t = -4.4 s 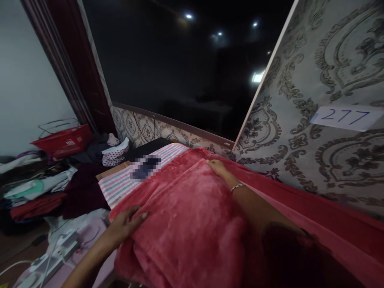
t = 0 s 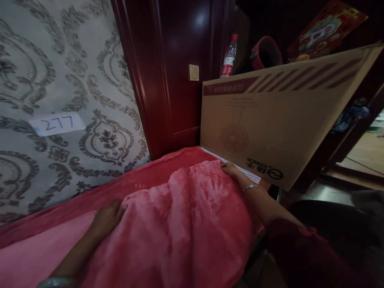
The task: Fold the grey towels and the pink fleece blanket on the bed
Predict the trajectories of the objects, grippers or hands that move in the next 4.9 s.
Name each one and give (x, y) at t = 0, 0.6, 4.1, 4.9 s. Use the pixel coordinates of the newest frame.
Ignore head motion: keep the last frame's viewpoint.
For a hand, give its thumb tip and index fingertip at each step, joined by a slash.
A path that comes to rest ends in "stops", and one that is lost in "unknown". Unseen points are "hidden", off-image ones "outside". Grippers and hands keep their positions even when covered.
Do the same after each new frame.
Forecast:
pink fleece blanket: (162, 228) (164, 219) (152, 203) (158, 206)
left hand: (117, 216)/(122, 204) (124, 204)/(120, 200) (229, 191)/(233, 191) (208, 163)/(211, 162)
right hand: (218, 170)/(220, 172) (215, 164)/(217, 165) (247, 186)/(243, 182) (245, 189)/(246, 194)

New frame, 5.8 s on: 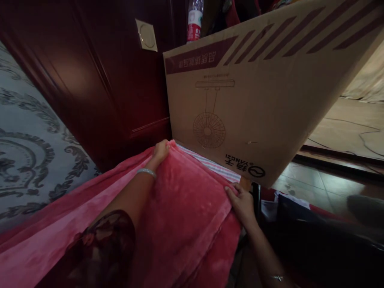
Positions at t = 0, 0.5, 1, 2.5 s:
pink fleece blanket: (153, 228) (161, 221) (170, 219) (158, 229)
left hand: (171, 145)/(168, 147) (171, 150)/(170, 152) (173, 150)/(172, 150) (170, 155)/(167, 156)
right hand: (226, 186)/(226, 189) (225, 185)/(225, 189) (226, 176)/(227, 181) (226, 180)/(227, 176)

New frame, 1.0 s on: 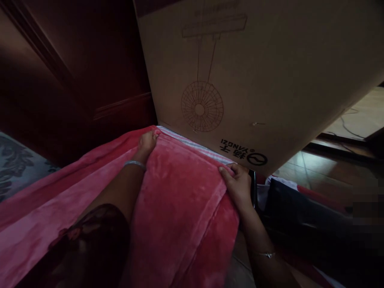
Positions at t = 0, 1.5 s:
pink fleece blanket: (153, 220) (138, 233)
left hand: (157, 136)/(156, 136) (153, 142)/(150, 144)

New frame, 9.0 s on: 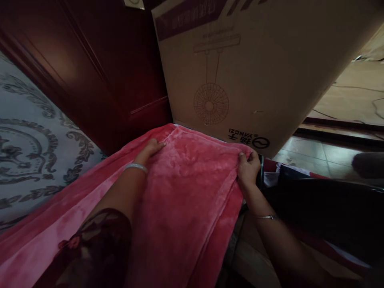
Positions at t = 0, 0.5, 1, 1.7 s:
pink fleece blanket: (156, 212) (163, 201) (175, 194) (160, 205)
left hand: (164, 144)/(160, 148) (168, 137)/(166, 141) (179, 126)/(177, 128) (160, 144)/(157, 148)
right hand: (241, 153)/(242, 149) (242, 152)/(245, 146) stops

